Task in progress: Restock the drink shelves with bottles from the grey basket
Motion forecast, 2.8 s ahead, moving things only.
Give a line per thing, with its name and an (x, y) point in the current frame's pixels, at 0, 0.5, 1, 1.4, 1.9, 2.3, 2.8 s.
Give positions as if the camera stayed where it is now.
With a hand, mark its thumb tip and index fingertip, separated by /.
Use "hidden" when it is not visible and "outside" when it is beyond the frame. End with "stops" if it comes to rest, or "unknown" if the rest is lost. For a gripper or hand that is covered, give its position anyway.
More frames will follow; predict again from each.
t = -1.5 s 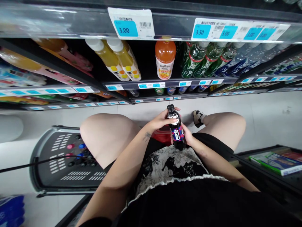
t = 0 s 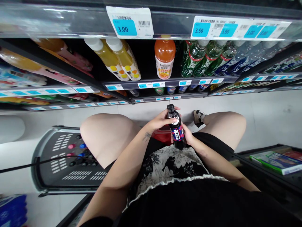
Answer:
black Pepsi bottle: (176, 128) (176, 128) (176, 128) (176, 128) (170, 123) stops
left hand: (177, 121)/(179, 110) (177, 121)/(179, 110) (178, 121)/(179, 110) (178, 120)/(179, 110) (169, 108)/(169, 110) (170, 108)/(168, 110) (173, 113)/(166, 111)
right hand: (180, 121)/(172, 134) (180, 121)/(172, 134) (180, 121)/(173, 134) (180, 122)/(172, 134) (169, 139)/(169, 127) (168, 138)/(172, 126) (168, 135)/(173, 126)

